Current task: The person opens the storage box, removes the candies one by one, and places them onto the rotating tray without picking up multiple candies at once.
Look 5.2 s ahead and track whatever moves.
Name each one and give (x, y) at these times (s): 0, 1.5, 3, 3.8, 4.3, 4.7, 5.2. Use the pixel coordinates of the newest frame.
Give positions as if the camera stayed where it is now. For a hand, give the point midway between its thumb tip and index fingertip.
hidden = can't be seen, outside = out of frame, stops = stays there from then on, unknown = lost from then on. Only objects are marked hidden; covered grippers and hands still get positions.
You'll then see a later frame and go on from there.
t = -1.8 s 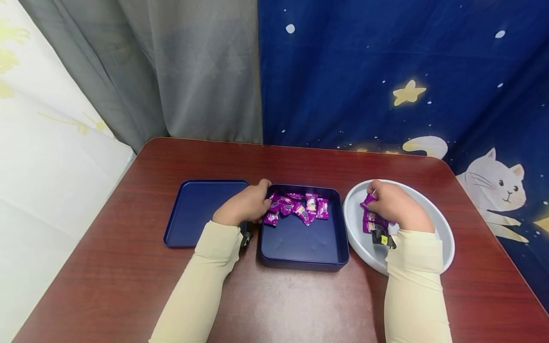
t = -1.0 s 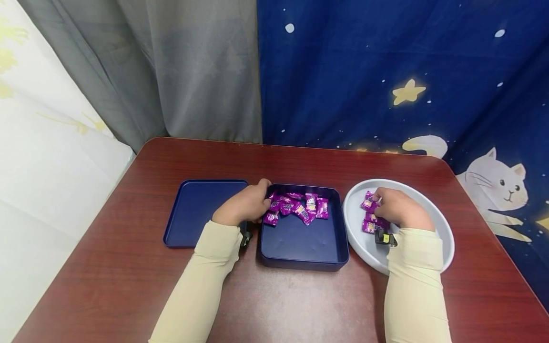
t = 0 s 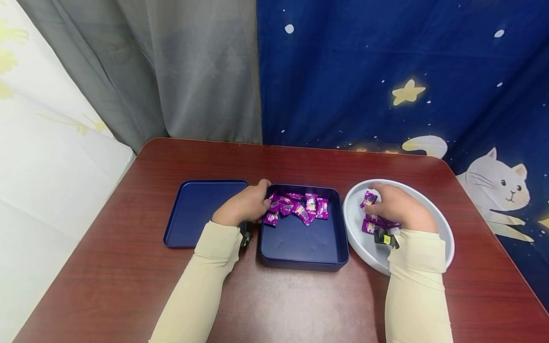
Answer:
right hand: (362, 200) (303, 209) (301, 226) (298, 224) (298, 216) (300, 210) (302, 207)

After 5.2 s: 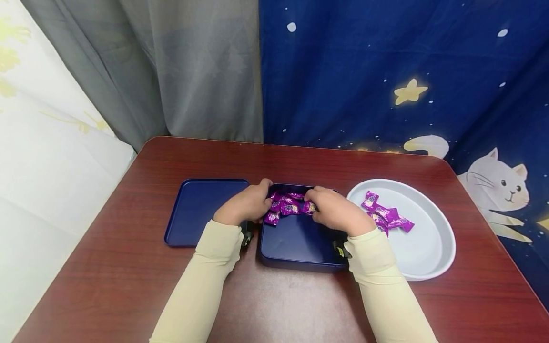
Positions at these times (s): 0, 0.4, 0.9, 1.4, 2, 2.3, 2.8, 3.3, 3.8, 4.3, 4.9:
purple wrapped candy: (308, 207) (315, 202) (336, 198) (358, 196) (373, 200) (373, 199) (372, 199) (366, 202) stops
right hand: (304, 207) (312, 202) (333, 197) (356, 198) (371, 206) (370, 206) (368, 210) (366, 206) (362, 197) (351, 193) (324, 198)

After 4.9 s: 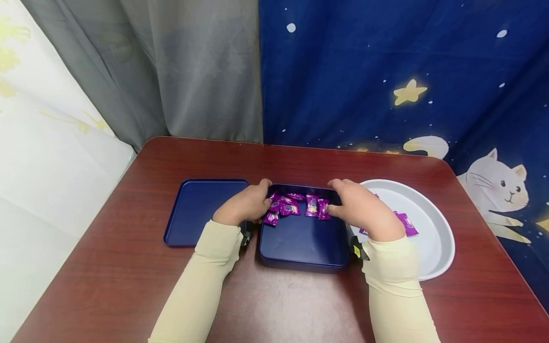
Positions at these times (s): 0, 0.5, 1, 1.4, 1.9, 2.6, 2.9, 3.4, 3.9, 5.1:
purple wrapped candy: (323, 209) hidden hidden hidden hidden (313, 219) stops
right hand: (324, 197) (305, 207) (307, 213) (309, 220) (306, 223) (311, 222) (308, 223) (303, 221) stops

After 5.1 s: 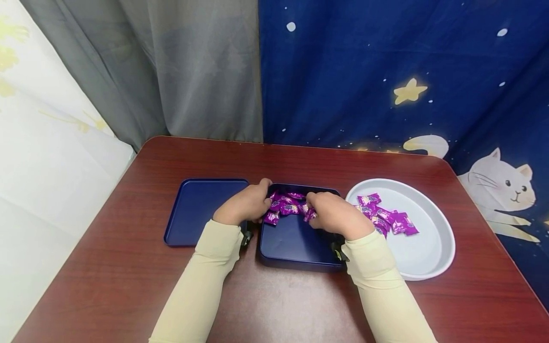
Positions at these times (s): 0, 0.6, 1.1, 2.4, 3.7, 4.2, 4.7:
purple wrapped candy: (310, 215) (314, 212) (318, 210) (342, 201) (374, 205) stops
right hand: (304, 217) (310, 215) (314, 213) (338, 204) (369, 208) (368, 201) (362, 197)

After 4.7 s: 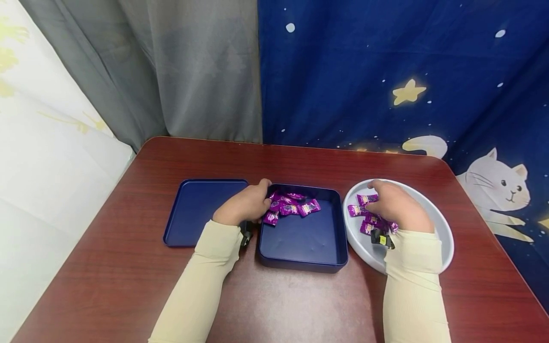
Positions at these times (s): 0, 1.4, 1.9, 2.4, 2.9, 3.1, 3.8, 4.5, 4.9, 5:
purple wrapped candy: (309, 207) (309, 207) (309, 207) (305, 213) (305, 218) (303, 216) (305, 213) stops
right hand: (362, 198) (308, 207) (300, 212) (301, 215) (305, 221) (304, 219) (303, 215) stops

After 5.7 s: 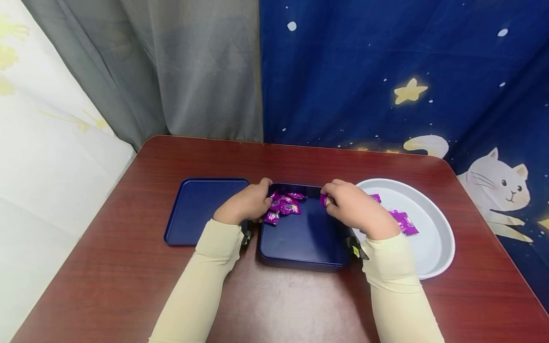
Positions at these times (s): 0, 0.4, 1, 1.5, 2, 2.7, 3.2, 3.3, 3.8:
purple wrapped candy: (326, 200) (342, 195) (364, 195) (371, 197) (374, 202) (373, 203) (370, 204) (370, 204) hidden
right hand: (321, 201) (337, 194) (359, 195) (366, 199) (371, 203) (369, 202) (366, 195) (365, 194) (352, 190)

